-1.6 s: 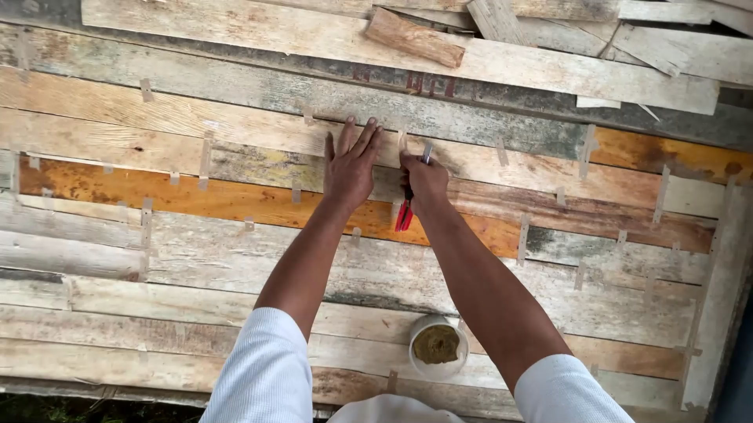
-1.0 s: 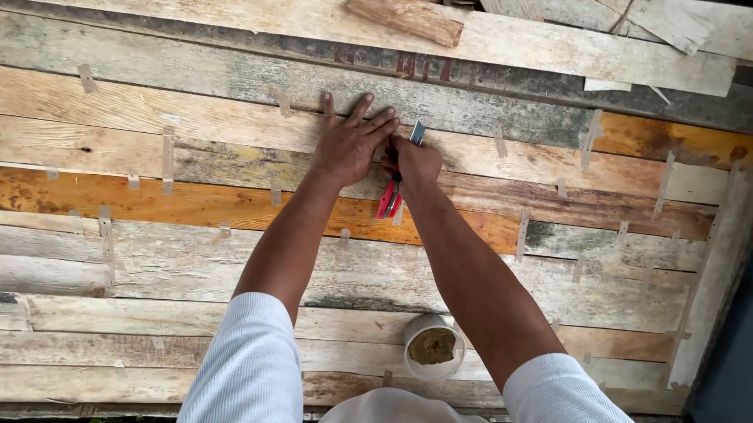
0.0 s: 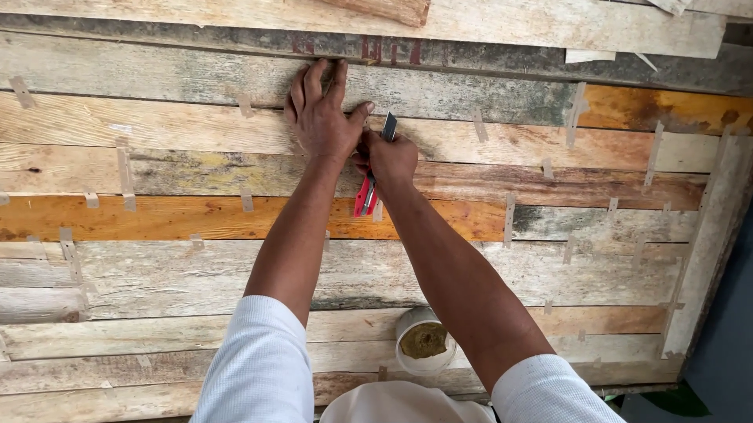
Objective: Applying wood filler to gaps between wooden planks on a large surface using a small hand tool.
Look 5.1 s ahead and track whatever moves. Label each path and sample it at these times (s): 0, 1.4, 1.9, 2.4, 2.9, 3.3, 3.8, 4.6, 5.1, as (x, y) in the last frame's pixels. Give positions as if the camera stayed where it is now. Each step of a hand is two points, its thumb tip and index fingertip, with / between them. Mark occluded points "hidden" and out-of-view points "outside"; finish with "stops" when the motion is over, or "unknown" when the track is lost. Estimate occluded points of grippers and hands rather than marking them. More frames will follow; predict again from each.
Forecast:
red utility knife: (374, 174) (395, 108) (395, 110) (394, 109) (400, 116) (457, 222) (466, 377) (478, 391) (497, 397)
white plastic cup with brown contents: (425, 341) (425, 341) (425, 341) (425, 341) (425, 341) (425, 341) (425, 341) (425, 341) (442, 344)
short piece of brown paper tape: hidden hidden hidden hidden hidden (418, 181) (429, 267) (442, 371) (462, 372)
left hand: (369, 105)/(343, 64) (369, 105)/(349, 62) (368, 99)/(347, 64) (371, 105)/(347, 67) (364, 107)/(347, 69) (387, 184)/(377, 166) (438, 356)/(434, 351) (433, 374)/(427, 377) (428, 379)/(420, 360)
right hand: (358, 132)/(374, 144) (373, 117)/(396, 115) (364, 117)/(396, 115) (373, 118)/(399, 115) (374, 119)/(399, 112) (433, 187)/(436, 186) (447, 355)/(443, 350) (456, 373)/(457, 369) (473, 379)/(473, 371)

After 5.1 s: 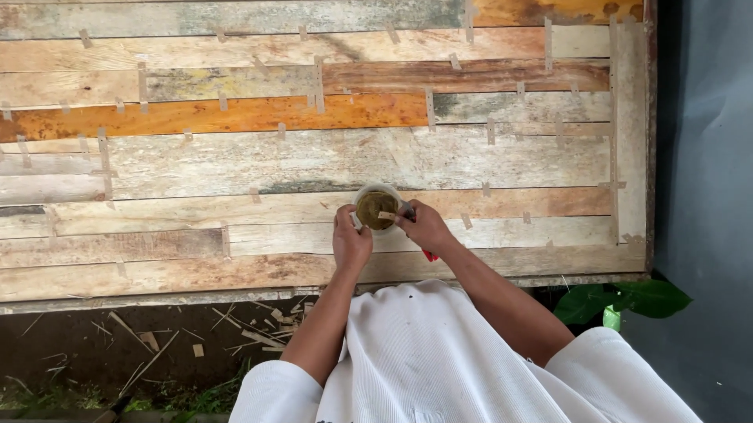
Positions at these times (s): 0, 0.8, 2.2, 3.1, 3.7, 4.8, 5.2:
red utility knife: (422, 239) (452, 218) (453, 206) (438, 197) (384, 214) (218, 312) (182, 313)
white plastic cup with brown contents: (378, 208) (396, 226) (398, 226) (396, 228) (364, 229) (183, 300) (148, 307)
short piece of brown paper tape: (388, 216) (394, 213) hidden hidden hidden (190, 305) (152, 307)
left hand: (360, 227)/(351, 209) (386, 221)/(373, 211) (383, 219)/(375, 217) (377, 219)/(372, 218) (343, 233)/(339, 234) (148, 328)/(151, 319) (113, 338)/(116, 329)
right hand: (396, 218)/(400, 219) (401, 214)/(403, 208) (407, 206)/(408, 205) (396, 210)/(399, 211) (367, 223)/(368, 215) (189, 302)/(196, 294) (151, 303)/(157, 294)

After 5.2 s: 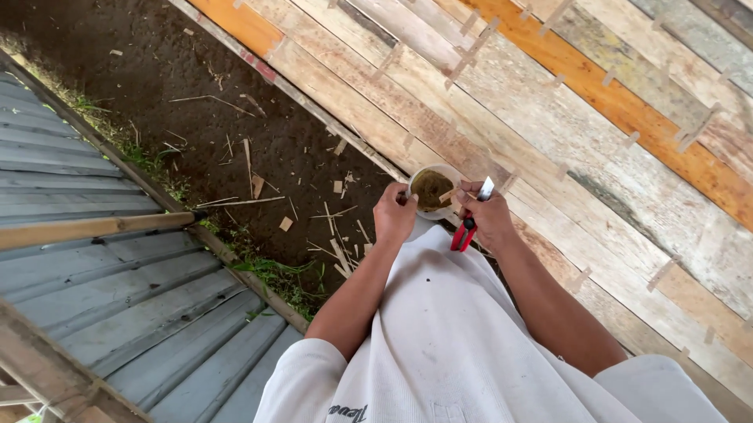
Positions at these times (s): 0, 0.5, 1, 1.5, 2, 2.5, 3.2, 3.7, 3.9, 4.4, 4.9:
red utility knife: (471, 220) (435, 153) (410, 75) (384, 39) (281, 1) outside outside outside outside outside outside
white plastic cup with brown contents: (433, 190) (408, 131) (394, 59) (385, 31) outside outside outside outside outside outside outside
short piece of brown paper tape: (447, 195) (415, 126) (394, 45) (377, 6) outside outside outside outside outside outside outside
left hand: (413, 197)/(405, 189) (382, 127)/(377, 121) (367, 56)/(364, 46) (354, 14)/(356, 8) outside outside outside outside outside outside outside
right hand: (453, 192)/(459, 189) (422, 122)/(428, 121) (402, 41)/(408, 41) (384, 1)/(392, 4) outside outside outside outside outside outside outside

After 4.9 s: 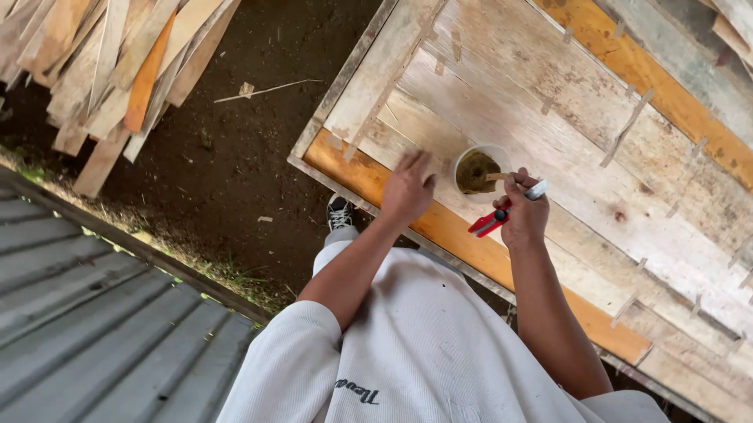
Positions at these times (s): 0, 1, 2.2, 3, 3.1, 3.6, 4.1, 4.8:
red utility knife: (504, 211) (451, 168) (333, 110) (329, 112) (329, 113) (356, 140) (353, 130) hidden
short piece of brown paper tape: (498, 176) (436, 138) (315, 133) (320, 135) (319, 136) (319, 136) hidden hidden
left hand: (433, 178)/(431, 151) (393, 149)/(382, 98) (316, 133)/(307, 114) (320, 135)/(308, 119) (320, 137)/(307, 119) (316, 131)/(306, 113) (318, 133)/(309, 118) (317, 127)/(310, 107)
right hand: (508, 178)/(513, 178) (444, 134)/(446, 133) (317, 117)/(321, 114) (319, 118)/(323, 116) (319, 117)/(323, 115) (330, 123)/(339, 114) (317, 122)/(333, 107) (316, 118)/(336, 103)

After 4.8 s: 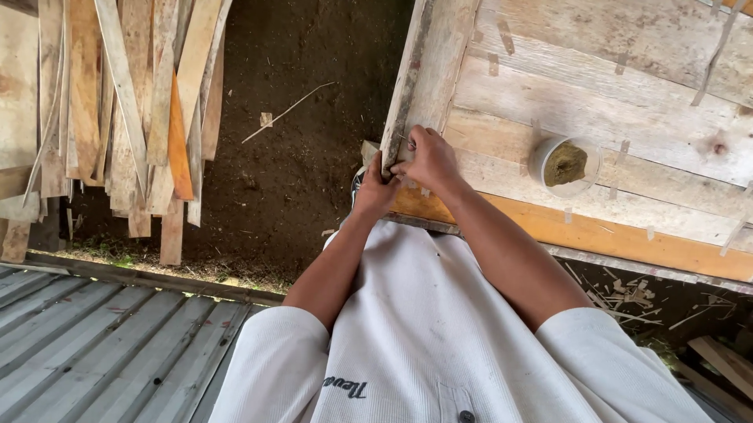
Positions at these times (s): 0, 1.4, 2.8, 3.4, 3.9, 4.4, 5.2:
red utility knife: hidden hidden (596, 186) (694, 66) outside outside outside
white plastic cup with brown contents: (565, 165) (565, 165) (566, 159) (617, 88) stops
left hand: (399, 177)/(379, 153) (398, 175)/(374, 150) (585, 172)/(561, 144) (609, 35)/(592, 51) outside outside outside
right hand: (394, 167)/(411, 148) (395, 167)/(410, 146) (592, 180)/(599, 173) (685, 53)/(676, 66) outside outside outside

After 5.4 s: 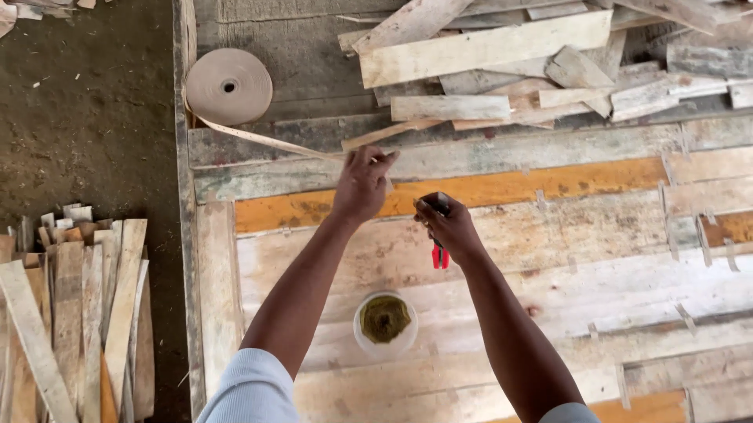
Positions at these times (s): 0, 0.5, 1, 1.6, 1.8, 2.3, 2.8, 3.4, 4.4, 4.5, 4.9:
red utility knife: (440, 235) (442, 326) outside outside (425, 409) (449, 340) (443, 327) hidden (205, 302) (202, 288) (202, 262)
loose tail of perforated tape roll: (282, 145) (296, 151) stops
short piece of brown paper tape: (419, 204) (411, 329) (387, 411) (378, 410) (382, 393) (390, 309) (390, 298) (393, 318) (191, 255) (190, 241) (190, 212)
left hand: (381, 173)/(396, 156) (410, 321)/(413, 320) (382, 408)/(381, 405) (369, 415)/(370, 414) (366, 401)/(368, 401) (381, 318)/(353, 299) (378, 305)/(358, 295) (377, 314)/(363, 311) (142, 245)/(127, 230) (148, 224)/(128, 208) (184, 197)/(160, 178)
right hand: (418, 205)/(416, 208) (419, 328)/(421, 320) (399, 400)/(399, 401) (385, 408)/(388, 400) (395, 384)/(400, 381) (396, 318)/(403, 313) (397, 308)/(405, 305) (403, 321)/(408, 318) (187, 264)/(201, 254) (186, 249)/(200, 243) (182, 231)/(198, 224)

